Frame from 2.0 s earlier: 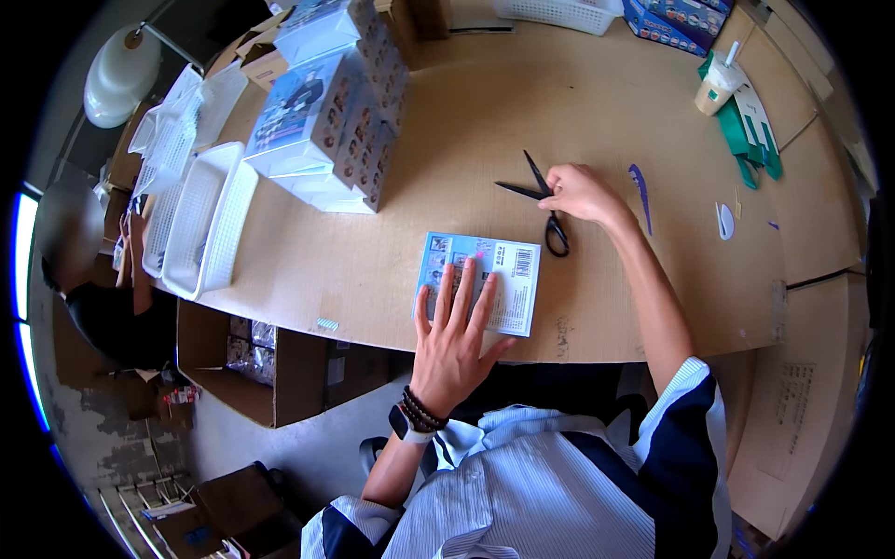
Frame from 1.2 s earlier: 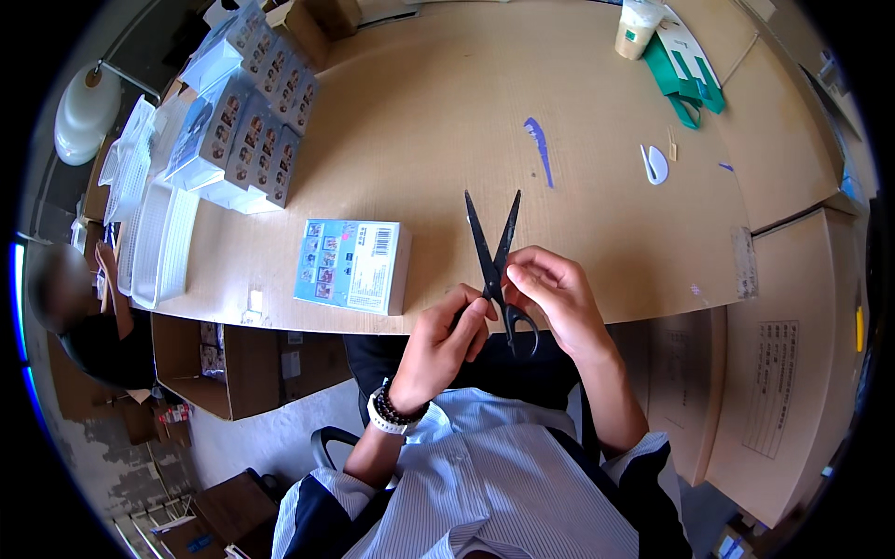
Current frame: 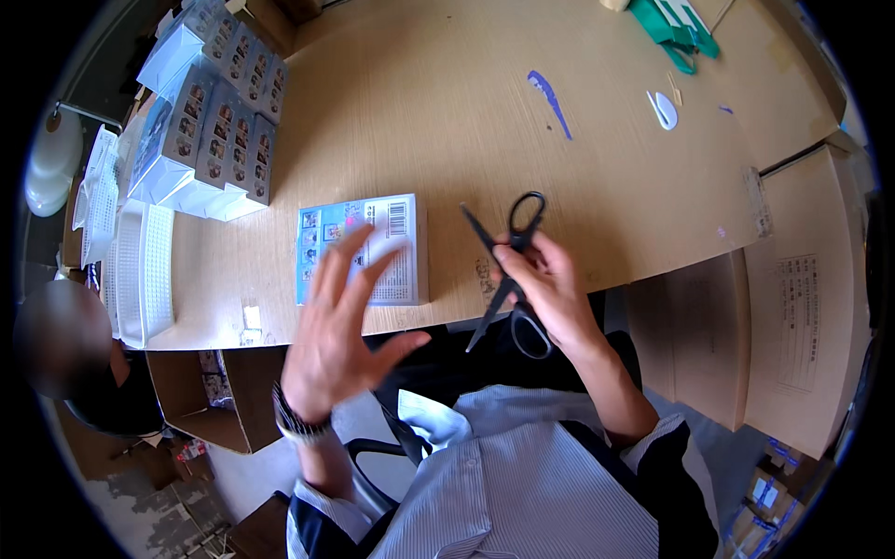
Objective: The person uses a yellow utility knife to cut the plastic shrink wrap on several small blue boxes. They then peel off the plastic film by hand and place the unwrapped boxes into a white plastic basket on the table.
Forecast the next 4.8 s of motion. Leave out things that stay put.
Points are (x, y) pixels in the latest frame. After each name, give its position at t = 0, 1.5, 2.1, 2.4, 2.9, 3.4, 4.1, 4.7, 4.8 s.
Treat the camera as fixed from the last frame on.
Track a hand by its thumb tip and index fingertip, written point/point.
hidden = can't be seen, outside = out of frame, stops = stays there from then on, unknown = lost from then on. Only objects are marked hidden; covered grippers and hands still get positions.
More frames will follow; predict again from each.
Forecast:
black scissors: (509, 274) (479, 324) (485, 312) (492, 270) (555, 266) (567, 272) (558, 279) (494, 316) (487, 316)
small blue illustrated box: (361, 252) (350, 262) (358, 258) (363, 256) (361, 240) (363, 245) (329, 250) (354, 246) (366, 257)
clear plastic shrink wrap: (361, 252) (350, 262) (358, 258) (363, 256) (361, 240) (363, 245) (329, 250) (354, 246) (366, 257)
left hand: (421, 336)/(401, 246) (394, 332)/(325, 234) (404, 325)/(338, 219) (401, 323)/(340, 216) (416, 290)/(376, 195) (356, 323)/(324, 249) (390, 297)/(309, 203) (386, 282)/(289, 192) (393, 292)/(297, 192)
right hand: (502, 250)/(495, 244) (469, 338)/(468, 321) (473, 317)/(468, 306) (468, 267)/(460, 251) (537, 256)/(531, 248) (551, 260)/(545, 248) (540, 268)/(534, 250) (504, 310)/(478, 299) (499, 306)/(471, 298)

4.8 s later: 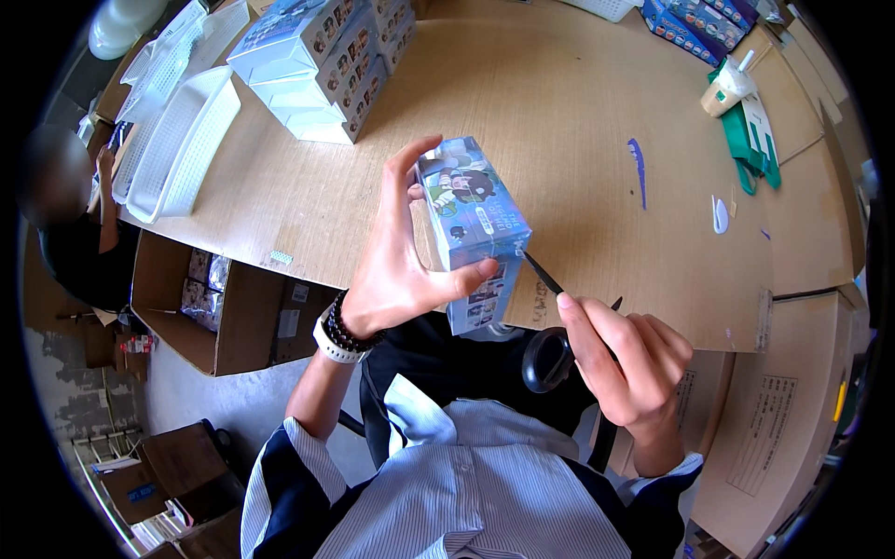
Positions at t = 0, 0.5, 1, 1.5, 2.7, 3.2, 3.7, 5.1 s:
black scissors: (571, 321) (577, 323) (596, 329) (636, 301) (592, 284) (635, 272) (652, 292) (552, 298)
small blue illustrated box: (473, 231) (483, 232) (493, 231) (481, 225) (495, 227) (489, 241) (479, 249) (496, 262)
clear plastic shrink wrap: (473, 231) (483, 232) (493, 231) (481, 225) (495, 227) (489, 241) (479, 249) (496, 262)
left hand: (489, 271)/(429, 142) (499, 276)/(441, 137) (504, 279)/(453, 136) (499, 279)/(438, 135) (501, 290)/(461, 144) (505, 287)/(393, 161) (473, 242)/(433, 203) (483, 270)/(441, 199)
right hand: (579, 318)/(568, 301) (581, 318)/(567, 300) (606, 322)/(594, 309) (645, 299)/(634, 283) (602, 284)/(586, 260) (630, 277)/(631, 257) (638, 287)/(641, 269) (557, 309)/(539, 283)

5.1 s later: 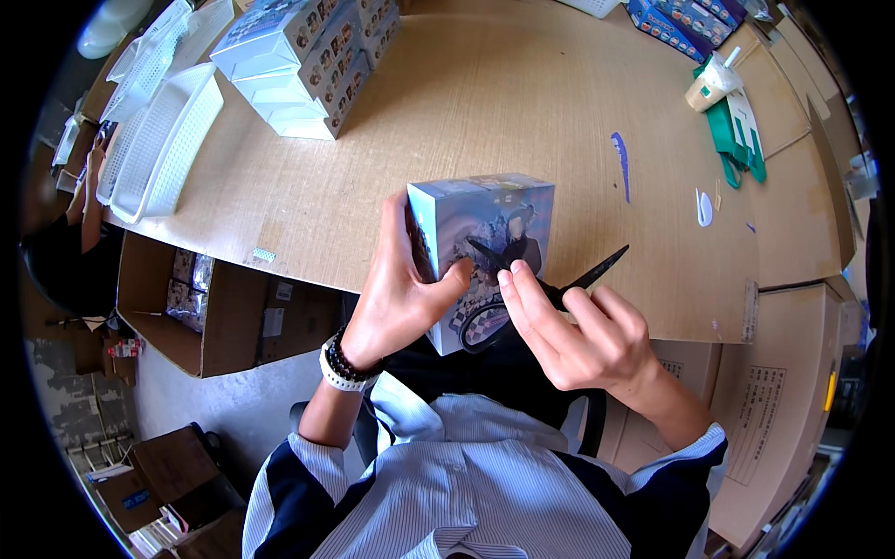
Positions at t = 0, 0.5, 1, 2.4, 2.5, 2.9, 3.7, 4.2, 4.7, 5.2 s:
black scissors: (537, 291) (546, 286) (595, 285) (601, 238) (600, 236) (569, 215) (451, 75) (431, 67) stops
small blue illustrated box: (480, 256) (483, 258) (472, 216) (418, 197) (390, 211) (369, 222) (383, 225) (405, 219) (523, 231) (524, 190)
clear plastic shrink wrap: (480, 256) (483, 258) (472, 216) (418, 197) (390, 211) (369, 222) (383, 225) (405, 219) (523, 231) (524, 190)
left hand: (467, 264)/(425, 193) (472, 266)/(427, 192) (483, 257)/(422, 170) (406, 228)/(332, 142) (371, 238)/(307, 154) (340, 266)/(296, 183) (348, 256)/(311, 197) (364, 250)/(334, 186) (480, 244)/(474, 173) (476, 205)/(483, 138)
right hand: (542, 302)/(523, 276) (553, 290)/(527, 271) (595, 280)/(589, 263) (592, 249)/(597, 233) (597, 246)/(600, 228) (577, 229)/(556, 208) (456, 87)/(450, 81) (437, 192)/(430, 151) (542, 257)/(574, 187) (541, 221)/(579, 157)

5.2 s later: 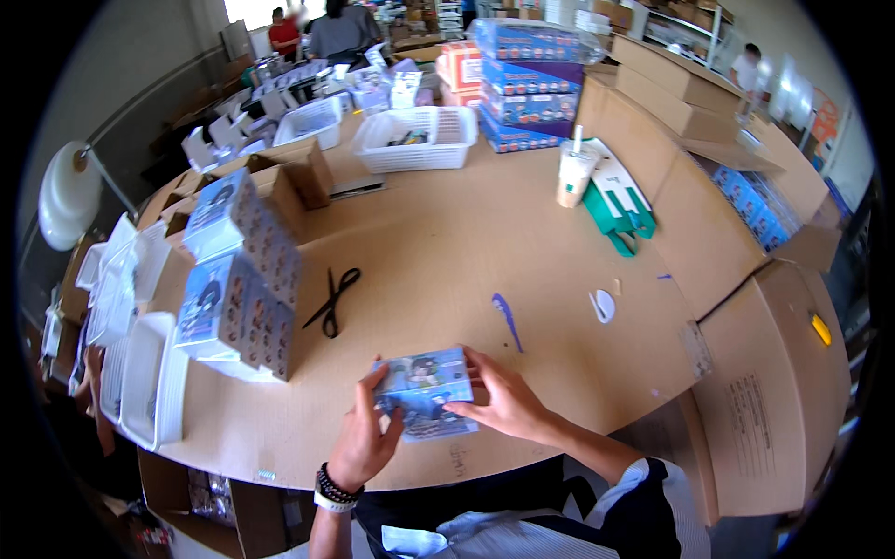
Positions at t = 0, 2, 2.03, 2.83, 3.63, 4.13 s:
small blue illustrated box: (424, 393) (443, 439) (446, 438) (377, 448) (397, 471) (410, 476)
yellow utility knife: (821, 328) (755, 352) (714, 385) (483, 444) (458, 440) (434, 434)
clear plastic shrink wrap: (424, 393) (443, 439) (446, 438) (377, 448) (397, 471) (410, 476)
left hand: (395, 414)/(379, 370) (433, 457)/(388, 417) (435, 457)/(389, 418) (373, 485)/(385, 442) (395, 513)/(398, 464) (415, 514)/(410, 468)
right hand: (446, 409)/(459, 347) (784, 323)/(775, 306) (751, 340)/(740, 326) (494, 442)/(483, 418) (486, 449)/(453, 426) (475, 447)/(423, 427)

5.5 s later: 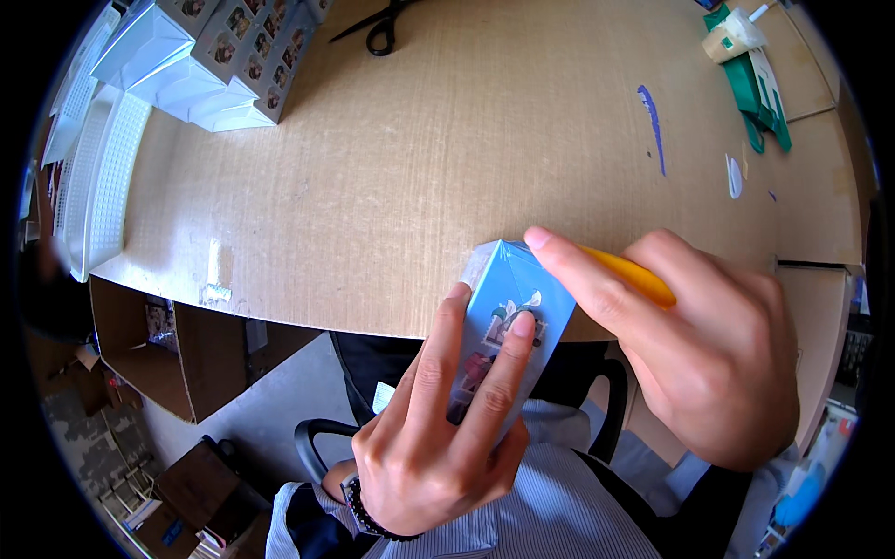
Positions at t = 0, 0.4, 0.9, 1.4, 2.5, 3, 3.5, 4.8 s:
small blue illustrated box: (509, 328) (500, 331) (496, 330) (558, 191) (579, 256) (526, 255) (544, 299) (565, 295)
yellow utility knife: (604, 270) (595, 262) (657, 290) (631, 263) (659, 259) (663, 273) stops
clear plastic shrink wrap: (509, 328) (500, 331) (496, 330) (558, 191) (579, 256) (546, 265) (365, 201) (461, 245)
left hand: (489, 406)/(525, 324) (489, 402)/(512, 322) (475, 405)/(503, 320) (578, 310)/(481, 264) (560, 363)/(578, 365) (547, 283)/(574, 283) (277, 173)/(267, 178) (517, 355)/(552, 346)
right hand: (621, 311)/(562, 241) (621, 308)/(554, 230) (689, 325)/(636, 258) (626, 254)/(621, 223) (598, 267)/(619, 222) (500, 352)/(595, 258) (567, 382)/(605, 274) (588, 361)/(595, 250)

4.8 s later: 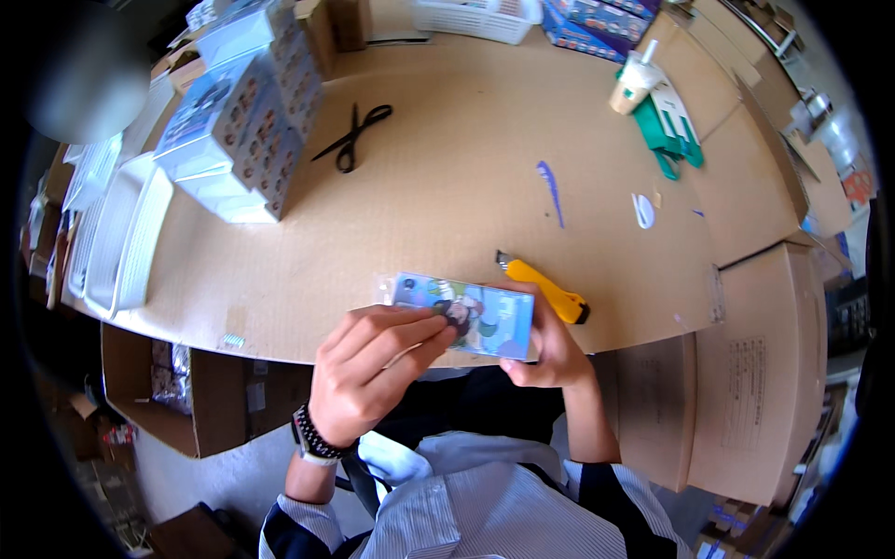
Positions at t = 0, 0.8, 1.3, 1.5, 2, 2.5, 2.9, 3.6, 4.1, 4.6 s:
small blue illustrated box: (463, 316) (461, 317) (454, 325) (461, 321) (473, 305) (439, 307) (438, 314) (433, 308) (424, 311) (409, 310)
clear plastic shrink wrap: (392, 289) (388, 297) (386, 301) (393, 308) (412, 291) (400, 317) (386, 338) (377, 302) (364, 306) (339, 303)
left hand: (431, 353)/(443, 338) (427, 358)/(417, 334) (397, 356)/(414, 359) (417, 353)/(423, 362) (430, 359)/(418, 364) (382, 353)/(378, 332) (368, 356)/(362, 324) (358, 346)/(361, 323) (368, 349)/(354, 327) (364, 341)/(339, 330)
right hand: (501, 368)/(492, 289) (498, 370)/(486, 288) (497, 369)/(491, 296) (511, 360)/(496, 289) (520, 349)/(512, 269) (486, 342)/(482, 269) (489, 343)/(484, 270) (479, 351)/(478, 277) (466, 364)/(460, 279) (428, 360)/(448, 277)

